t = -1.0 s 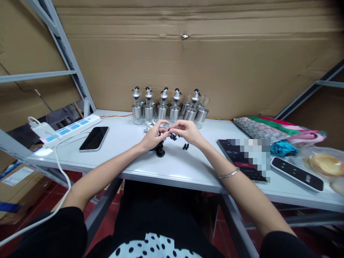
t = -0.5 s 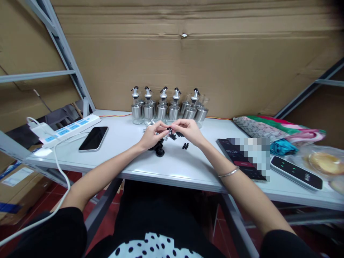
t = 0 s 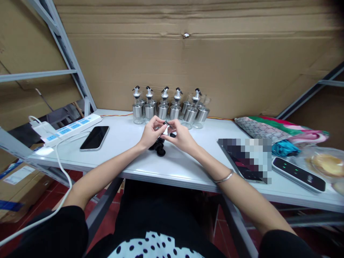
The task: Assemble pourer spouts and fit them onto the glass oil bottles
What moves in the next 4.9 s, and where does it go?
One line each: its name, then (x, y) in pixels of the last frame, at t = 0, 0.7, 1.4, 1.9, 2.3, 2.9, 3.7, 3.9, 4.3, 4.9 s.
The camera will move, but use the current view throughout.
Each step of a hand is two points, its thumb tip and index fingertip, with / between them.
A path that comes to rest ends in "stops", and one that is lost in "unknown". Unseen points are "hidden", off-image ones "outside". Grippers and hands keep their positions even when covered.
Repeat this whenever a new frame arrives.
silver pourer spout with black stopper: (166, 130) (173, 131) (175, 132) (176, 133) (177, 134) (192, 120) hidden hidden hidden (192, 121)
glass oil bottle with steel sleeve: (202, 115) (202, 115) (202, 115) (202, 115) (202, 115) (202, 115) (199, 113) (199, 115) (186, 124) (179, 138)
left hand: (168, 126)/(163, 125) (172, 131)/(167, 126) (173, 132)/(170, 130) (172, 132)/(171, 132) (172, 132)/(172, 133) (171, 131)/(172, 132) (175, 128)/(179, 123) (179, 128)/(179, 118) (181, 131)/(181, 114) (184, 145)/(180, 130)
right hand: (161, 137)/(166, 127) (170, 135)/(168, 126) (166, 136)/(174, 128) (166, 135)/(175, 129) (168, 136)/(177, 131) (184, 119)/(190, 120) (193, 108)/(206, 102) (206, 101)/(208, 103) (194, 107)/(200, 110) (178, 123)/(184, 123)

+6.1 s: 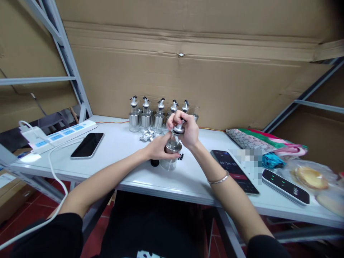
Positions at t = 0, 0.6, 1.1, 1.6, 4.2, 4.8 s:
silver pourer spout with black stopper: (179, 127) (177, 129) (182, 121) hidden (202, 108) (202, 108)
glass oil bottle with steel sleeve: (171, 152) (171, 152) (172, 146) hidden (195, 125) (195, 125)
left hand: (180, 156)/(175, 142) (180, 156)/(175, 144) (171, 140)/(170, 132) (148, 122)/(148, 114) unknown
right hand: (184, 108)/(181, 124) (178, 118)/(176, 127) (178, 121)/(177, 122) unknown

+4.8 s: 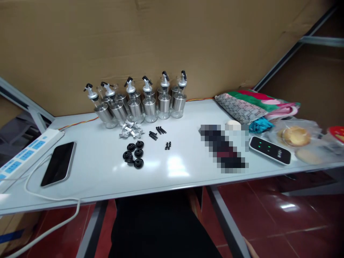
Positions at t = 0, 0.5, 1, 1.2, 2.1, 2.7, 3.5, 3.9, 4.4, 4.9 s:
silver pourer spout body: hidden hidden hidden hidden hidden hidden (140, 134) (142, 136) (142, 137) (147, 135)

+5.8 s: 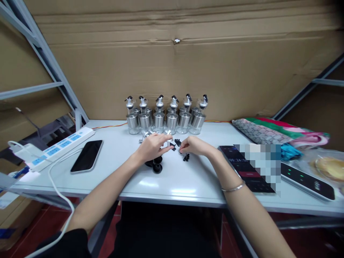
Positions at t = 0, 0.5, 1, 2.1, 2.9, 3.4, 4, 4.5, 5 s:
silver pourer spout body: (168, 140) (171, 143) (172, 142) (173, 139) (175, 140) (174, 139) (186, 127) (194, 127) (186, 129)
small black spout cap: (181, 151) (177, 142) (177, 133) (178, 132) (179, 134) (176, 133) (189, 121) (196, 120) (190, 123)
left hand: (173, 147)/(172, 141) (174, 148)/(173, 141) (175, 148)/(175, 141) (178, 150)/(178, 142) (178, 152)/(178, 144) (177, 151)/(177, 140) (149, 142)/(143, 150) (143, 148)/(130, 157) (146, 152)/(148, 151)
right hand: (182, 152)/(180, 153) (178, 145)/(179, 149) (177, 131)/(176, 131) (178, 128)/(169, 133) (179, 132)/(172, 136) (178, 129)/(172, 134) (188, 116)/(185, 124) (193, 114)/(192, 124) (183, 121)/(183, 129)

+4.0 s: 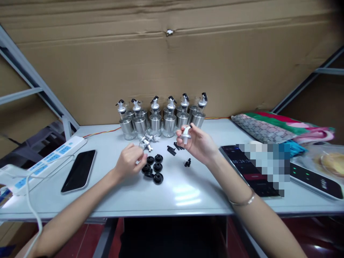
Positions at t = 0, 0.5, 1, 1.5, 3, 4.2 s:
silver pourer spout body: (186, 133) (195, 133) (186, 136) (184, 138) (169, 152) (167, 149)
small black spout cap: (190, 126) (197, 125) (190, 128) (190, 131) (174, 142) (175, 142)
round black rubber stopper: (149, 174) (149, 174) (149, 174) (151, 177) (160, 151) (162, 151)
left hand: (146, 152)/(140, 162) (140, 160)/(127, 173) (144, 163)/(147, 162) (158, 177)/(154, 171) (156, 156)/(156, 156) (160, 158)/(161, 154)
right hand: (188, 121)/(185, 130) (194, 118)/(193, 130) (182, 127)/(183, 136) (182, 128)/(179, 139) (167, 141)/(165, 149) (169, 140)/(165, 143)

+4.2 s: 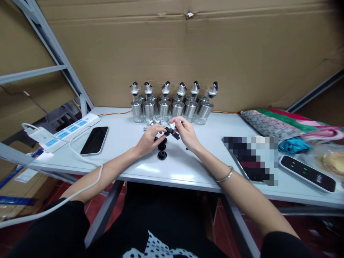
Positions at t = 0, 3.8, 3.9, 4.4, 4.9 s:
silver pourer spout body: (173, 128) (166, 127) stops
left hand: (165, 136)/(166, 132) (165, 138)/(166, 127) stops
right hand: (176, 118)/(172, 123) (157, 154)/(161, 138) (159, 142)/(165, 127) (166, 137)/(164, 128) (168, 138)/(164, 129)

